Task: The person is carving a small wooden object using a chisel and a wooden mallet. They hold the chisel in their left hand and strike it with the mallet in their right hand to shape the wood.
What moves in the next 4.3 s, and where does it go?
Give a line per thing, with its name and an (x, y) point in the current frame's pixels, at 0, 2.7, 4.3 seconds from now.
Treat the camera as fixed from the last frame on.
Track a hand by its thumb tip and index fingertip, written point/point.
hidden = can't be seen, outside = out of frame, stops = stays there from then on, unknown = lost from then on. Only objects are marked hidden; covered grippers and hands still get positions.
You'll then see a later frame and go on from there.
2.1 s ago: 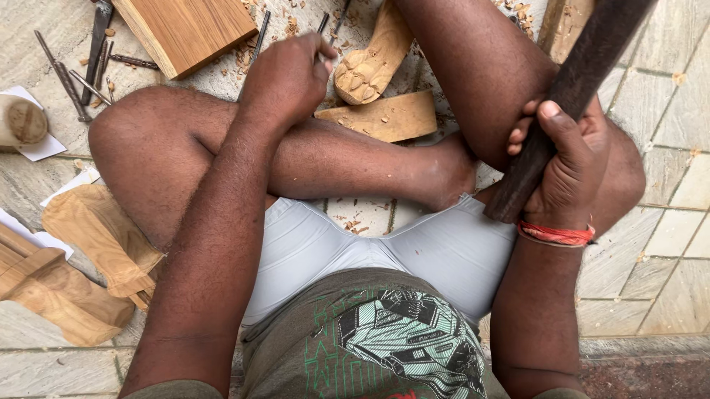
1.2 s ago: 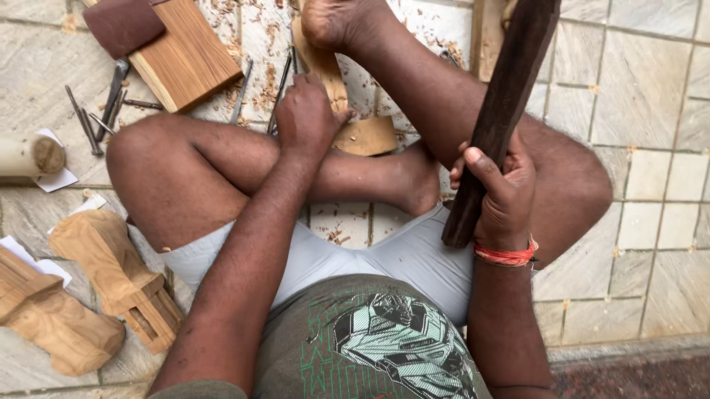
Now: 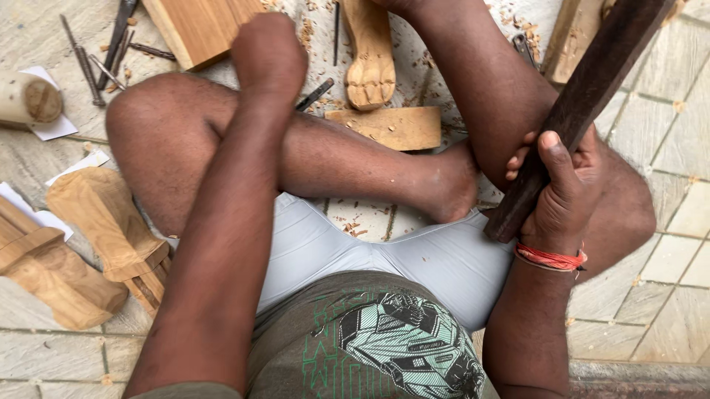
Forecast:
long dark wooden mallet: (577, 111) hidden (555, 110)
left hand: (290, 42)/(288, 47) (360, 60)/(336, 44) unknown

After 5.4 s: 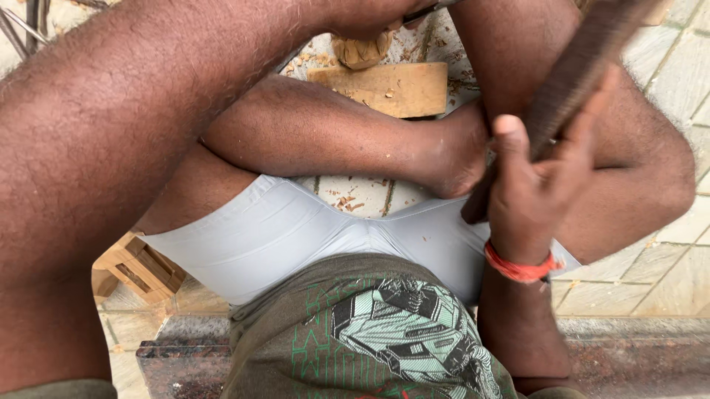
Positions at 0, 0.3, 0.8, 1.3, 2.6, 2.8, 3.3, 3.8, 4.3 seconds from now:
long dark wooden mallet: (575, 78) (588, 81) (531, 60) (424, 60) (526, 75) (582, 87) (578, 84) (521, 73) (539, 76)
slim dark metal chisel: (419, 13) (413, 14) (397, 16) hidden (417, 16) (428, 10) (417, 16) (371, 13) (312, 13)
left hand: (435, 18)/(413, 36) (426, 20)/(408, 36) (392, 12)/(385, 26) (352, 21)/(357, 20) (436, 13)/(413, 18) (439, 15)/(416, 20) (440, 5)/(419, 16) (360, 32)/(368, 14) (327, 16)/(316, 22)
right hand: (498, 126)/(594, 71) (511, 128)/(612, 75) (483, 134)/(582, 73) (456, 148)/(506, 94) (482, 139)/(566, 78) (508, 129)/(624, 69) (494, 132)/(600, 84) (472, 151)/(593, 73) (482, 142)/(577, 73)

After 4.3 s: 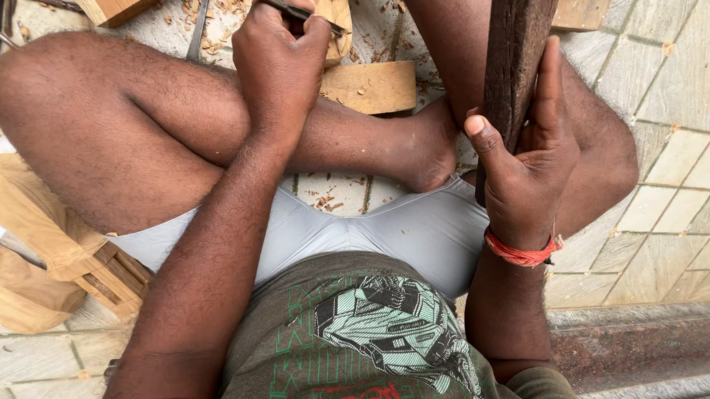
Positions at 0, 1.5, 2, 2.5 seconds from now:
long dark wooden mallet: (517, 55) hidden hidden (603, 73)
slim dark metal chisel: (300, 13) (328, 8) hidden hidden
left hand: (314, 16)/(304, 22) (337, 13)/(322, 19) unknown

